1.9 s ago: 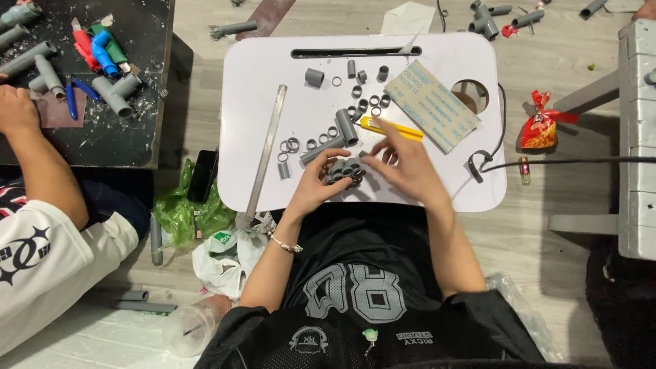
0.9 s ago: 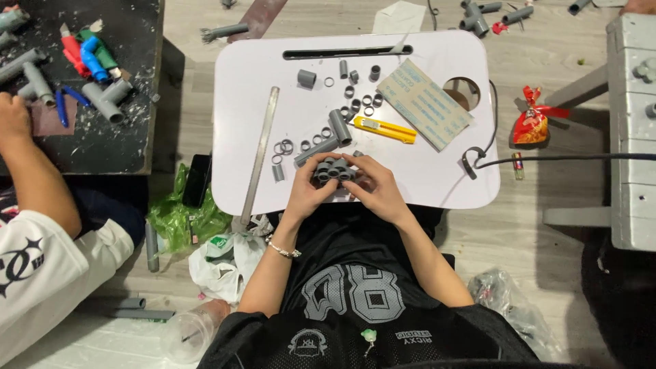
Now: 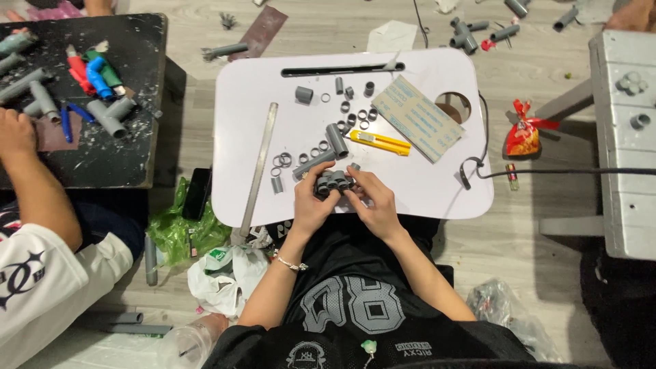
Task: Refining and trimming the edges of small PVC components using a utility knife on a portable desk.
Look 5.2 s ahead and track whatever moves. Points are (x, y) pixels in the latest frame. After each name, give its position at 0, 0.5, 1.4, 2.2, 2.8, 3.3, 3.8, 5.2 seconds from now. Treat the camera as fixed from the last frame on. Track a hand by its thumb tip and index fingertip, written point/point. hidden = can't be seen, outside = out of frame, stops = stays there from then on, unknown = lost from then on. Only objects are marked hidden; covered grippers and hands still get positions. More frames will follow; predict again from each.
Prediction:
left hand: (334, 193)/(334, 163) (341, 184)/(330, 152) stops
right hand: (347, 190)/(348, 164) (349, 192)/(355, 168) (354, 183)/(360, 194) (352, 189)/(359, 182) (361, 183)/(357, 182) (363, 184)/(361, 182) (351, 188)/(355, 183) (353, 191)/(353, 175)

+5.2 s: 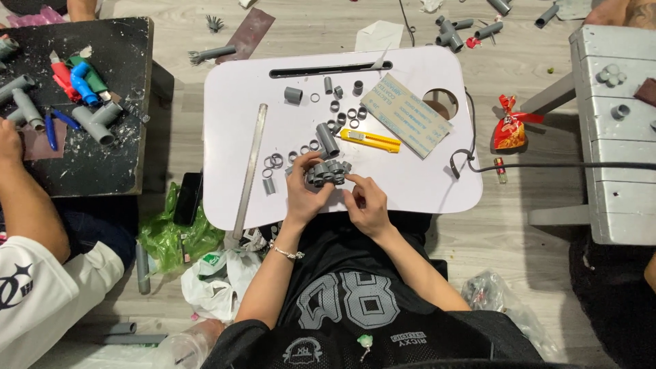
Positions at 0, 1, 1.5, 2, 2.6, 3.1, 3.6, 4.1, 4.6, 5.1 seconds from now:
right hand: (344, 190)/(344, 175) (347, 184)/(345, 194) (354, 183)/(352, 178) (347, 190)/(363, 159) (349, 183)/(346, 164) (348, 180)/(344, 178) (354, 173)/(353, 157) (350, 186)/(366, 156) (344, 187)/(341, 176) (341, 188)/(345, 163)

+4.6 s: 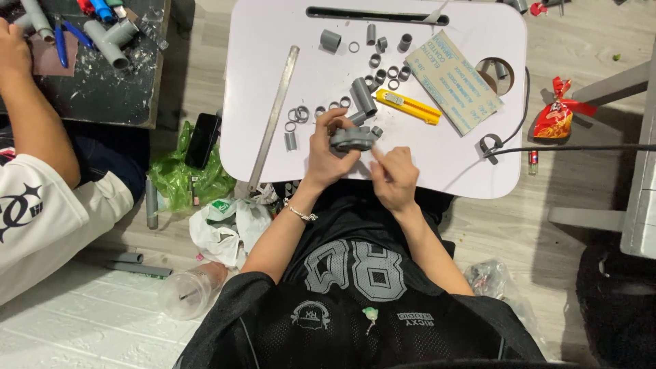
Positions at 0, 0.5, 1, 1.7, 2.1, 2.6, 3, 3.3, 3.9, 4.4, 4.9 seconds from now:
yellow utility knife: (408, 107) (408, 107) (408, 107) (408, 107) (408, 107) (402, 101) (409, 130) (411, 168) (411, 180) (404, 181) (389, 195)
gray flower-shaped PVC ring cluster: (353, 139) (354, 138) (359, 133) (359, 129) (346, 114) (348, 127) (350, 128) (363, 142) (369, 141) (367, 143) (368, 168)
left hand: (358, 147)/(346, 111) (358, 148)/(349, 112) (360, 144)/(355, 107) (365, 140)/(359, 104) (343, 122)/(343, 101) (347, 129)/(354, 117) (356, 145)/(363, 132) (365, 146)/(367, 131) (365, 146)/(384, 109) (368, 157)/(379, 128) (381, 239)/(398, 156)
right hand: (369, 158)/(368, 146) (366, 159)/(375, 132) (380, 147)/(382, 124) (369, 149)/(368, 137) (381, 126)/(388, 114) (409, 113)/(413, 101) (428, 145)/(412, 133) (422, 186)/(398, 166) (425, 187)/(407, 179) (416, 190)/(403, 191) (400, 204)/(386, 202)

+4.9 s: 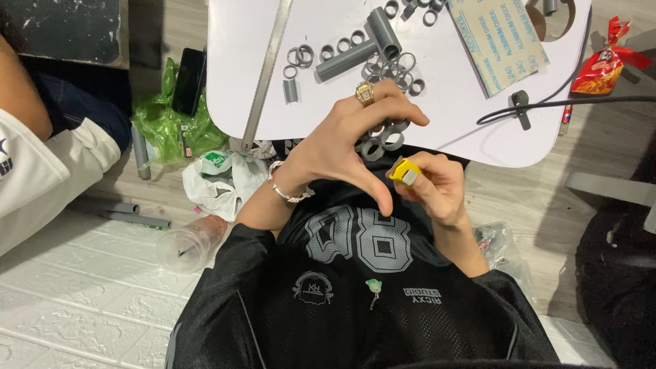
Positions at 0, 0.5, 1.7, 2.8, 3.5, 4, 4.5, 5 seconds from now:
yellow utility knife: (406, 173) (404, 182) (416, 176) (412, 181) (428, 168) (417, 171) (412, 175) (411, 178)
gray flower-shaped PVC ring cluster: (382, 138) (394, 144) (394, 153) (390, 156) (380, 135) (380, 142) stops
left hand: (391, 222)/(421, 124) (409, 210)/(439, 121) (426, 197)/(438, 115) (427, 202)/(429, 128) (415, 197)/(422, 111) (415, 210)/(423, 115) (414, 215)/(427, 118) (419, 196)/(426, 124)
right hand: (412, 177)/(396, 173) (415, 186)/(394, 166) (406, 189)/(403, 152) (400, 197)/(401, 156) (414, 169)/(429, 156) (404, 183)/(417, 143) (400, 186)/(409, 148) (401, 187)/(406, 154)

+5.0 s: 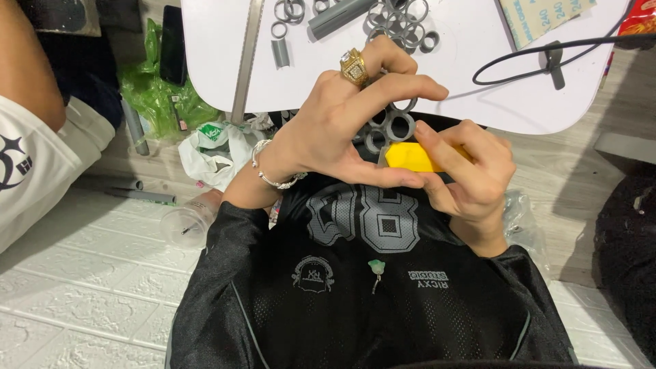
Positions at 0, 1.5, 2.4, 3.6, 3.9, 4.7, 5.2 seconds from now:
yellow utility knife: (420, 158) (430, 139) (428, 126) (387, 80) stops
gray flower-shaped PVC ring cluster: (385, 123) (380, 104) (388, 81) (368, 54) stops
left hand: (430, 179)/(439, 95) (400, 167)/(422, 63) (390, 95)/(381, 77) (358, 70)/(356, 53) (358, 70)/(356, 54) (360, 71)/(358, 61) (362, 70)/(360, 61)
right hand: (409, 167)/(416, 128) (415, 149)/(429, 110) (426, 146)/(444, 92) (395, 103)/(396, 64) (394, 108)/(396, 64) (394, 106)/(395, 67) (392, 103)/(393, 68)

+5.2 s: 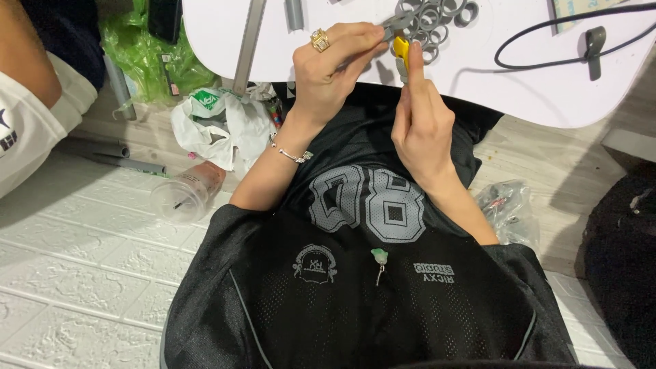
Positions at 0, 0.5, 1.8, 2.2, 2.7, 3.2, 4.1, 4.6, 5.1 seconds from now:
yellow utility knife: (404, 62) (402, 65) (404, 75) (418, 71) (408, 64) (407, 74) (411, 62) (402, 58) (398, 56)
right hand: (409, 87)/(416, 48) (407, 90)/(415, 52) (404, 95)/(412, 44) (417, 92)/(432, 43) (412, 91)/(421, 45) (408, 93)/(416, 43) (417, 84)/(419, 37) (410, 86)/(413, 42) (406, 84)/(409, 41)

